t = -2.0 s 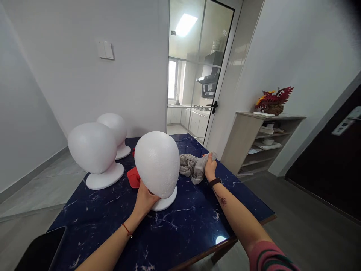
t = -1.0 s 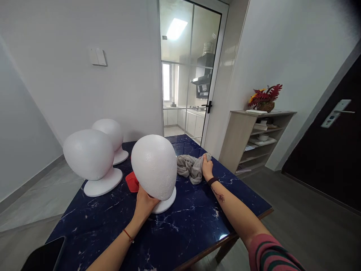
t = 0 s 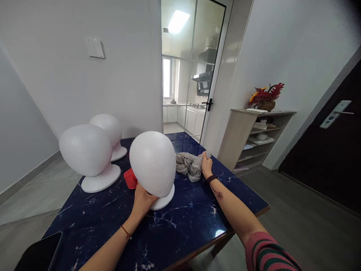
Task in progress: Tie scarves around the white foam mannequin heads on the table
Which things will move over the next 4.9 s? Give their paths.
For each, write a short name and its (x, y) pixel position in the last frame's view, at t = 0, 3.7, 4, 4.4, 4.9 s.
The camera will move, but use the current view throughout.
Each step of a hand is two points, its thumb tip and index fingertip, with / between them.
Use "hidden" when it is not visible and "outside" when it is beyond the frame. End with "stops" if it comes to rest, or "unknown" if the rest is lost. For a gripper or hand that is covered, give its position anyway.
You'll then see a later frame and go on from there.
gray scarf: (190, 165) (172, 186) (169, 153) (162, 161) (154, 121)
right hand: (204, 152)/(198, 157) (235, 160)/(238, 168) (235, 118)/(232, 110) (227, 116)/(227, 114) (210, 110)/(203, 107)

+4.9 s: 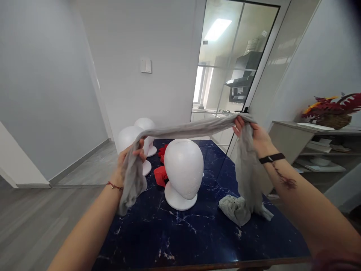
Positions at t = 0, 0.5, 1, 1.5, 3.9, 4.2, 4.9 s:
gray scarf: (189, 129) (222, 186) (203, 215) (202, 225) (180, 173) (186, 205) (192, 208)
left hand: (138, 143)/(142, 134) (154, 173)/(160, 168) (177, 204)/(181, 198) (176, 208)/(176, 208) unknown
right hand: (247, 123)/(239, 120) (223, 160)/(217, 157) (207, 232)/(203, 216) (176, 223)/(179, 202) (179, 119)/(172, 114) (187, 135)/(188, 137) (222, 234)/(213, 218)

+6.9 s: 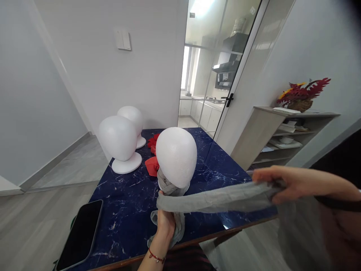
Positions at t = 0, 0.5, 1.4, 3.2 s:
gray scarf: (189, 202) (160, 184) (188, 201) (178, 208)
left hand: (163, 192)/(169, 186) (163, 190)/(167, 187) (175, 196)/(169, 189) (182, 222)/(183, 217)

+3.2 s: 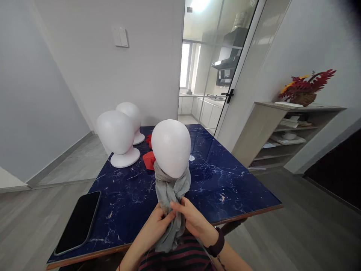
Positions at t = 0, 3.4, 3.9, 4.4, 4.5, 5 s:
gray scarf: (171, 197) (179, 196) (179, 199) (176, 197) (175, 195) (171, 183)
left hand: (175, 210)/(177, 207) (176, 190)/(173, 187) (169, 193)/(164, 195) unknown

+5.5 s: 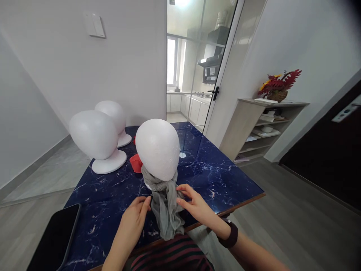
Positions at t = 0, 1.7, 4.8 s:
white foam mannequin head: (158, 152) (158, 152) (184, 113)
gray scarf: (165, 200) (168, 202) (183, 132)
left hand: (153, 200)/(156, 211) (166, 191)/(151, 180) (163, 178)/(170, 180)

